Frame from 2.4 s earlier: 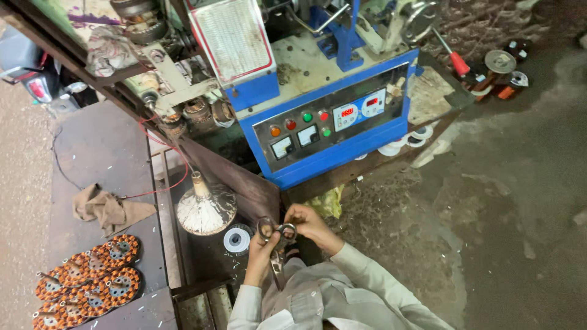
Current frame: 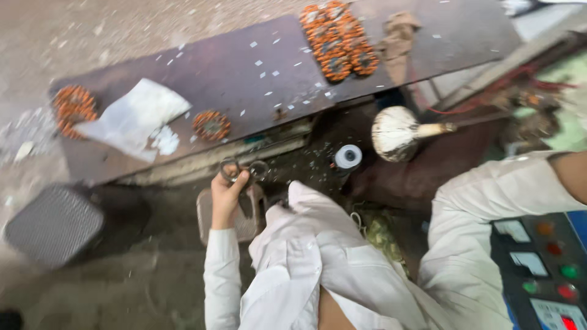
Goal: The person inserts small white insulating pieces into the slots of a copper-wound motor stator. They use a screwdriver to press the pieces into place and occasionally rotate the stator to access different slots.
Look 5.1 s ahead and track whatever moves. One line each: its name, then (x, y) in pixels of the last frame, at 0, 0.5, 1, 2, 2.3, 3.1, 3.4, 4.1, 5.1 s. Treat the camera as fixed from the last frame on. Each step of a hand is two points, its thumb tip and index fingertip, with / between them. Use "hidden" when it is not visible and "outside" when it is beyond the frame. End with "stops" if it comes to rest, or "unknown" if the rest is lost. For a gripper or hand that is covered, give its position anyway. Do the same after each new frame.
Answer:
large metal scissors: (243, 188) (207, 191) (148, 114) (133, 45) (138, 35) (156, 0) stops
black-handled screwdriver: hidden (300, 77) (267, 110) (240, 103) (227, 116) (225, 31) (220, 22) (207, 35) (219, 30)
copper-wound stator with shaft: (211, 126) (211, 126) (211, 126) (211, 126) (211, 126) (197, 50) stops
left hand: (245, 173)/(243, 170) (202, 171)/(197, 169) (144, 92)/(140, 93) (148, 35)/(141, 35) unknown
right hand: (586, 33)/outside (307, 54)/(308, 42) (272, 97)/(270, 93) (243, 90)/(242, 87) (229, 105)/(228, 103) (221, 27)/(232, 27) (215, 19)/(226, 17) (202, 30)/(210, 31) (213, 29)/(220, 26)

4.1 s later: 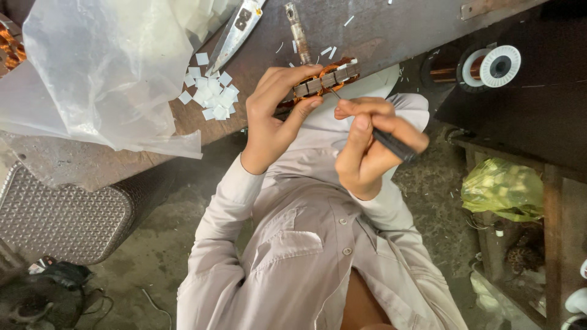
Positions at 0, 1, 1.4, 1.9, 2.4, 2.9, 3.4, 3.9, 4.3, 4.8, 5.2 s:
black-handled screwdriver: (374, 131) (420, 131) (371, 108) (415, 132) (447, 113) (449, 104) (348, 141) (433, 140) (405, 146) (414, 111) (452, 142)
copper-wound stator with shaft: (318, 83) (331, 85) (328, 92) (331, 96) (348, 92) (348, 85) (342, 85) (335, 94) (335, 95) (328, 98) (332, 102)
left hand: (321, 99)/(313, 70) (326, 101)/(319, 71) (330, 104)/(327, 75) (331, 112)/(326, 81) (344, 131)/(343, 101) (349, 129)/(350, 98) (338, 127)/(349, 103) (344, 133)/(346, 103) (342, 136)/(345, 103) (343, 141)/(343, 107) (333, 124)/(325, 94)
right hand: (363, 116)/(383, 118) (393, 123)/(412, 114) (349, 110)/(363, 99) (399, 136)/(416, 119) (422, 125)/(443, 99) (412, 117)/(438, 102) (347, 128)/(348, 121) (388, 131)/(429, 121) (366, 135)/(402, 138) (379, 107)/(409, 109) (408, 125)/(438, 124)

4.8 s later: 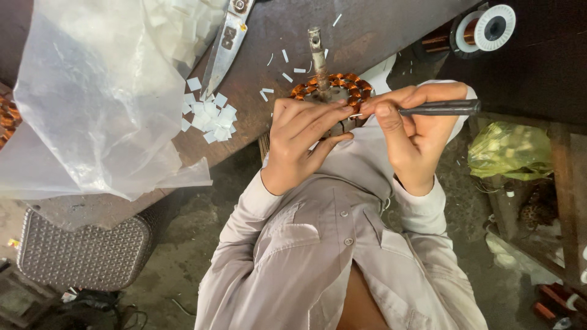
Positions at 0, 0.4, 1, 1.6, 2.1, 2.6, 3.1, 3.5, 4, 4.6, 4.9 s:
black-handled screwdriver: (413, 110) (478, 146) (506, 149) (327, 238) (331, 229) (387, 66) (358, 109) stops
copper-wound stator with shaft: (330, 101) (330, 101) (340, 100) (278, 175) (278, 176) (322, 108) (301, 97) (285, 99) (304, 111) (303, 117) (303, 117)
small white insulating piece: hidden hidden hidden hidden hidden hidden hidden hidden hidden (249, 128) (302, 116)
left hand: (349, 139)/(346, 108) (338, 123)/(328, 96) (340, 121)/(330, 93) (284, 192)/(270, 173) (285, 192)/(269, 173) (321, 96)/(308, 72) (223, 135)/(218, 126) (226, 123)/(228, 112) (228, 127)/(230, 118) (245, 130)/(244, 124) (289, 118)/(290, 110)
right hand: (382, 104)/(412, 103) (411, 120)/(442, 117) (398, 113)/(423, 109) (297, 214)/(302, 214) (306, 213)/(308, 211) (366, 51)/(380, 33) (352, 91)/(367, 69) (319, 110)/(329, 89) (311, 134)/(315, 121) (296, 135)/(299, 121) (307, 113)/(305, 107)

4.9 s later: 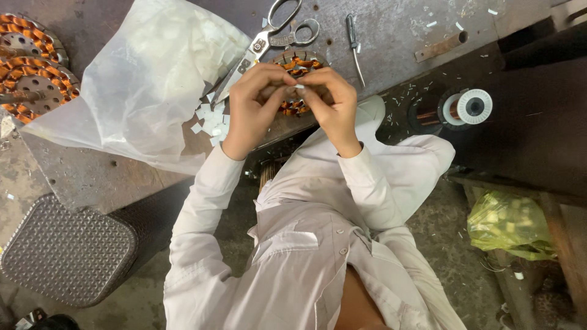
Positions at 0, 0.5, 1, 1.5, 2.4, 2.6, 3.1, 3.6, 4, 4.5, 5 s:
black-handled screwdriver: (354, 49) (354, 49) (354, 49) (354, 49) (354, 49) (354, 49) (354, 49) (354, 49) (354, 49) (387, 90) (355, 136)
copper-wound stator with shaft: (297, 82) (293, 84) (297, 77) (299, 76) (289, 107) (287, 116) (285, 150) (279, 124) (285, 122) (293, 117) (298, 118)
small white insulating piece: (299, 87) (316, 72) (306, 85) (308, 84) (294, 109) (293, 114) (285, 152) (290, 142) (295, 137) hidden hidden
left hand: (288, 87)/(289, 77) (294, 81)/(286, 56) (298, 89)/(295, 64) (302, 91)/(299, 64) (291, 125)/(288, 95) (291, 129)/(286, 101) (291, 152)/(281, 138) (298, 149)/(278, 129) (306, 150)/(279, 124) (302, 130)/(287, 114) (307, 132)/(287, 123)
right hand: (303, 88)/(302, 81) (321, 78)/(325, 76) (317, 93)/(311, 86) (317, 88)/(316, 89) (297, 119)/(295, 115) (302, 129)/(296, 120) (283, 162)/(286, 130) (281, 162)/(291, 119) (332, 47)/(349, 46) (382, 85)/(401, 71) (343, 130)/(360, 124)

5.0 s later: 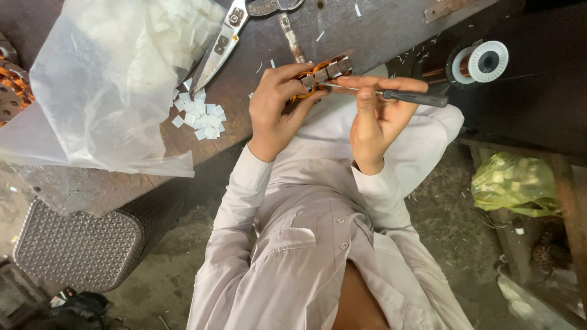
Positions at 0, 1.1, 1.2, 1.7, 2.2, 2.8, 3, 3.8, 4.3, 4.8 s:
black-handled screwdriver: (385, 93) (383, 103) (392, 98) (397, 90) (379, 116) (349, 124) (345, 121) (338, 110) (389, 128) (362, 158)
copper-wound stator with shaft: (316, 78) (319, 73) (319, 75) (319, 71) (310, 73) (311, 73) (309, 75) (302, 80) (313, 78) (303, 82)
left hand: (325, 94)/(304, 84) (323, 89)/(305, 91) (324, 89)/(305, 91) (326, 87)/(306, 89) (316, 89)/(293, 62) (311, 76)/(305, 49) (307, 71)/(301, 45) (303, 70)/(297, 46) (306, 71)/(298, 60) (304, 76)/(294, 60)
right hand: (366, 90)/(385, 83) (354, 92)/(375, 93) (368, 89)/(382, 86) (372, 75)/(382, 78) (345, 101)/(366, 98) (326, 101)/(348, 105) (325, 98)/(347, 95) (325, 82)/(330, 85) (373, 105)/(385, 105) (367, 156)/(364, 134)

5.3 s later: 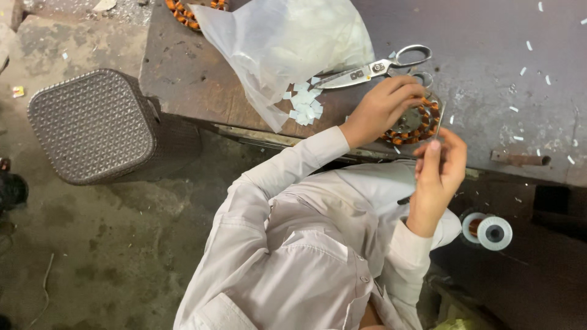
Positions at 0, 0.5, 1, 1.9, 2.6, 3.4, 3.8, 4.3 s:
black-handled screwdriver: (435, 139) (453, 114) (459, 116) (484, 120) (486, 113) (553, 85) stops
copper-wound stator with shaft: (410, 117) (467, 94) (494, 83) (499, 79) (482, 79) (501, 82) stops
small white insulating piece: hidden hidden hidden hidden hidden hidden (375, 90) (425, 96)
left hand: (417, 107)/(421, 94) (422, 119)/(434, 88) (429, 110)/(439, 83) (425, 111)/(439, 84) (426, 104)/(430, 80) (356, 80)/(366, 78) (372, 89)/(374, 83) (396, 81)/(399, 57)
right hand: (433, 144)/(440, 131) (431, 136)/(439, 117) (425, 140)/(436, 120) (442, 147)/(445, 130) (460, 130)/(453, 113) (474, 104)/(496, 88) (438, 109)/(456, 94) (424, 99)/(430, 93)

